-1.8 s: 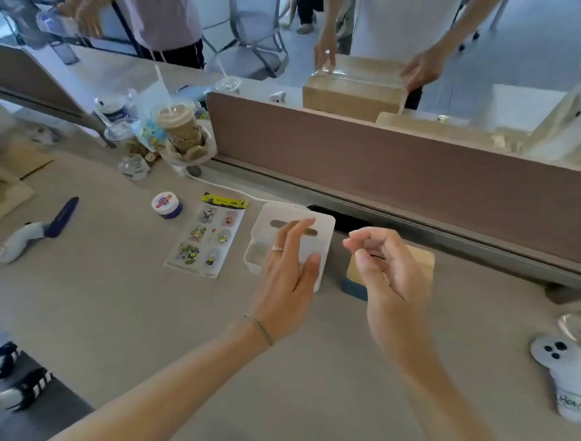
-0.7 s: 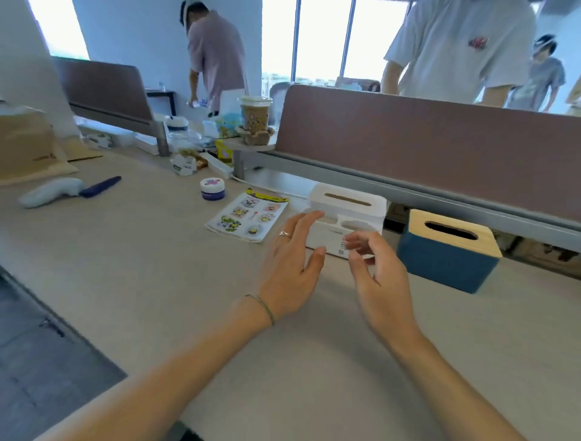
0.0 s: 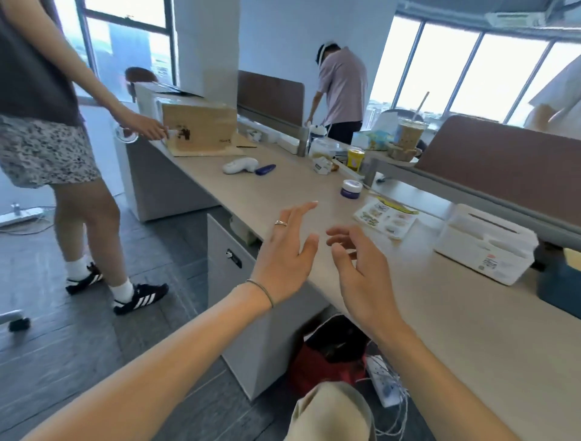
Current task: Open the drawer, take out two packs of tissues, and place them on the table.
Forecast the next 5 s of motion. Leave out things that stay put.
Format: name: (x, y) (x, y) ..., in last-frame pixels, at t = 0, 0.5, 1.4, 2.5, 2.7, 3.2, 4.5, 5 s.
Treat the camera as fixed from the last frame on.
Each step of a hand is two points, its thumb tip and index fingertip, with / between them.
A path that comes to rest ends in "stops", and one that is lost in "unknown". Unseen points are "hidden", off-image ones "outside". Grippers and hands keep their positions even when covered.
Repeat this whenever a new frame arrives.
beige cabinet drawer: (236, 261) (236, 261) (239, 267) (230, 276) (219, 280) (193, 297) (182, 311) (182, 311)
green tissue pack: hidden hidden hidden hidden hidden (195, 288) (189, 296) (178, 309)
left hand: (314, 234)/(315, 203) (226, 263)/(230, 259) (225, 254)/(230, 263) (207, 265)/(207, 272) (187, 273)/(187, 282) (106, 302)/(107, 314) (177, 319)/(211, 293) (167, 329)/(197, 293)
right hand: (336, 245)/(327, 234) (257, 290)/(251, 286) (267, 286)/(279, 299) (247, 305)/(250, 305) (224, 317)/(231, 318) (133, 364)/(149, 365) (216, 281)/(219, 297) (221, 281)/(219, 280)

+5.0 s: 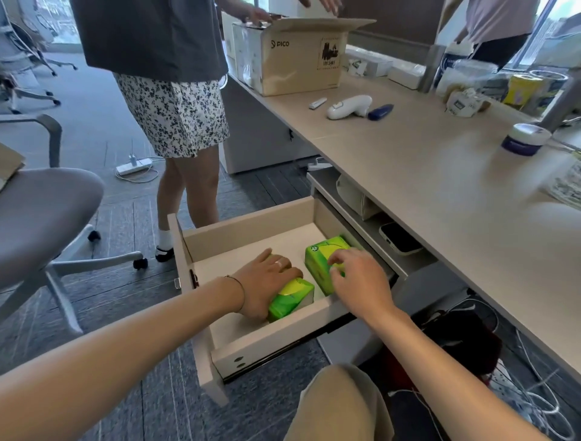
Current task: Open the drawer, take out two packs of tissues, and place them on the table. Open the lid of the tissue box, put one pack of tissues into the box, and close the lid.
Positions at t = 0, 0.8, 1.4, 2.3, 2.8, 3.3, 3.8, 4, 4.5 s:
green tissue pack: (281, 293) (253, 297) (266, 277) (411, 178) (425, 194) (409, 183) (409, 183) (409, 183) hidden
green tissue pack: (330, 263) (308, 265) (316, 217) (568, 214) (580, 235) outside stops
left hand: (269, 313)/(300, 274) (245, 320)/(278, 275) (277, 305)/(274, 248) (449, 207)/(460, 129) (484, 219)/(484, 154) outside outside outside outside
right hand: (334, 267)/(329, 263) (295, 271)/(301, 238) (309, 239)/(320, 175) (571, 227)/outside outside outside outside outside outside

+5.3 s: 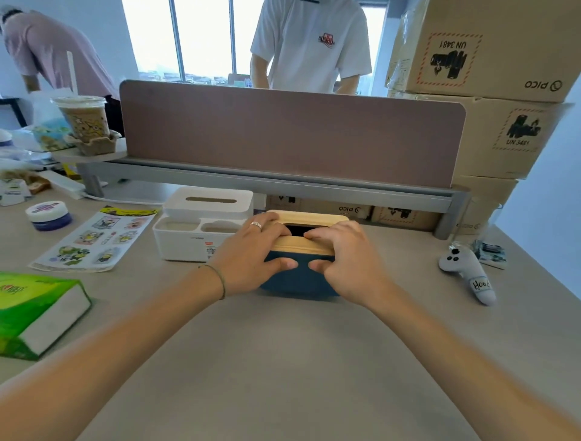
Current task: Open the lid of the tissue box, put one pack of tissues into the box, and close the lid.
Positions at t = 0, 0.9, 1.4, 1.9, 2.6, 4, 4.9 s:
dark blue tissue box: (304, 271) (296, 302) (297, 302) (296, 286) stops
slotted wooden lid: (307, 231) (299, 260) (303, 257) (322, 225) (475, 304) (443, 342) (443, 342)
left hand: (296, 259)/(291, 232) (277, 307)/(263, 237) (276, 302)/(266, 238) (292, 274)/(259, 187) (471, 358)/(456, 269) (437, 297)/(436, 267) (158, 262)/(160, 234)
right hand: (309, 258)/(307, 228) (272, 252)/(284, 283) (275, 248)/(285, 274) (300, 221)/(308, 249) (467, 308)/(466, 326) (466, 304)/(453, 286) (182, 260)/(174, 238)

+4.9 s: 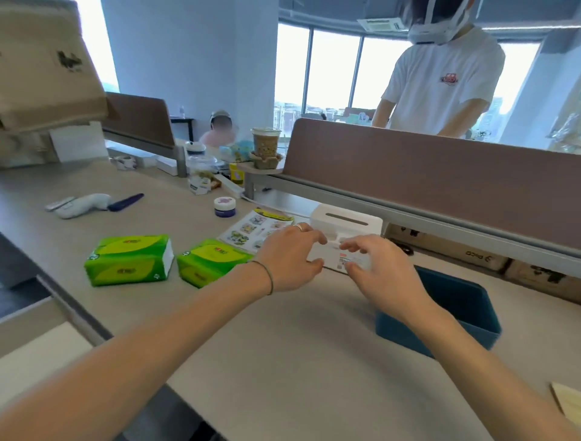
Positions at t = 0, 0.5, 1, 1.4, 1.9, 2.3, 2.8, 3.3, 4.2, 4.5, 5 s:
green tissue pack: (213, 263) (213, 263) (218, 269) (222, 266) (289, 237) (400, 237) (455, 273) (436, 296) (442, 296) stops
slotted wooden lid: (569, 402) (569, 402) (569, 402) (569, 402) (569, 402) (569, 402) (569, 402) (569, 402) (569, 402) (569, 402) outside
left hand: (325, 258)/(325, 237) (240, 248)/(245, 232) (222, 246)/(221, 234) (222, 243)/(222, 229) (276, 219)/(281, 203) (385, 225)/(383, 201) (440, 291)/(442, 238) (420, 309)/(423, 274) (570, 350)/(577, 317) outside outside
right hand: (346, 260)/(341, 243) (259, 262)/(257, 243) (214, 284)/(235, 245) (222, 285)/(237, 242) (298, 262)/(302, 213) (415, 265)/(414, 211) (480, 308)/(473, 247) (453, 317)/(441, 275) (579, 352)/(566, 327) outside outside

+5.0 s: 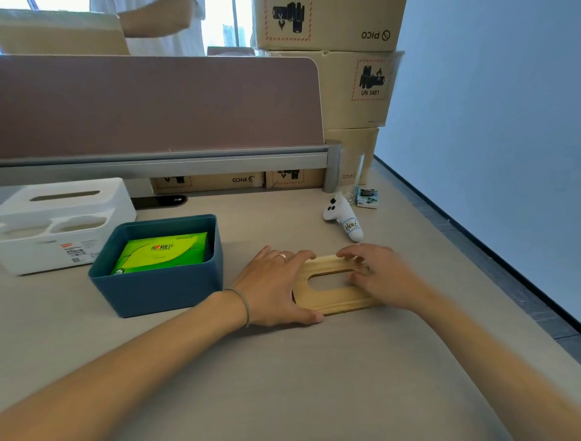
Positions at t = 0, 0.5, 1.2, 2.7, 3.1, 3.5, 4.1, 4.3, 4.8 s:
slotted wooden lid: (336, 283) (323, 266) (225, 238) (181, 238) stops
left hand: (327, 316)/(316, 254) (310, 296)/(307, 232) (177, 269)/(174, 198) (115, 271)/(133, 204) (121, 272)/(135, 211) (117, 274)/(135, 214) (125, 282)/(138, 218) (124, 285)/(138, 219) (155, 294)/(158, 220)
right hand: (349, 274)/(337, 255) (319, 277)/(318, 243) (242, 270)/(230, 214) (190, 262)/(187, 213) (188, 264)/(188, 208) (191, 264)/(188, 215) (194, 273)/(185, 217) (192, 275)/(183, 215) (187, 290)/(172, 211)

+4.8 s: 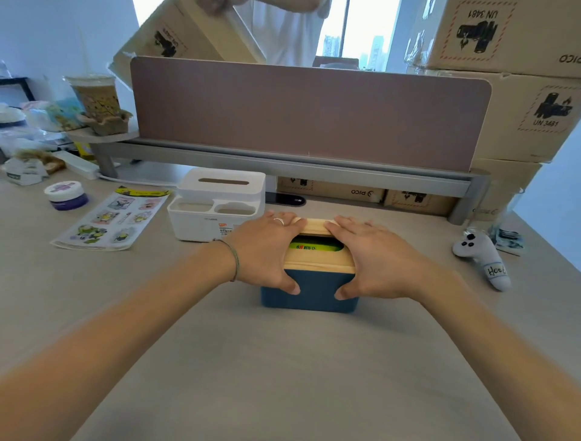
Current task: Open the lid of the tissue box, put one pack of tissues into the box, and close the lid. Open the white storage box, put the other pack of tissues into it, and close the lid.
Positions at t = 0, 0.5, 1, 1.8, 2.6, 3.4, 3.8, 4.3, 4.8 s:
green tissue pack: (314, 246) (314, 246) (311, 242) (384, 211) (384, 209) hidden hidden hidden hidden
dark blue tissue box: (310, 284) (310, 284) (313, 288) (392, 238) (391, 231) (396, 228) stops
slotted wooden lid: (315, 244) (315, 245) (315, 244) (395, 203) (396, 200) stops
white storage box: (219, 205) (219, 205) (219, 205) (219, 205) (219, 205) (219, 205) (219, 205) (218, 199) (228, 214)
left hand: (302, 292)/(308, 222) (305, 288)/(308, 216) (301, 286)/(293, 232) (384, 233)/(379, 202) (388, 225)/(383, 195) (309, 186)/(304, 162) (220, 192)/(216, 170) (207, 217)/(197, 212) (197, 230)/(197, 225)
right hand: (330, 296)/(324, 216) (328, 293)/(325, 216) (328, 297)/(338, 229) (406, 244)/(415, 194) (405, 237)/(414, 193) (327, 205)/(320, 168) (252, 208)/(236, 188) (215, 220)/(207, 217) (227, 232)/(219, 228)

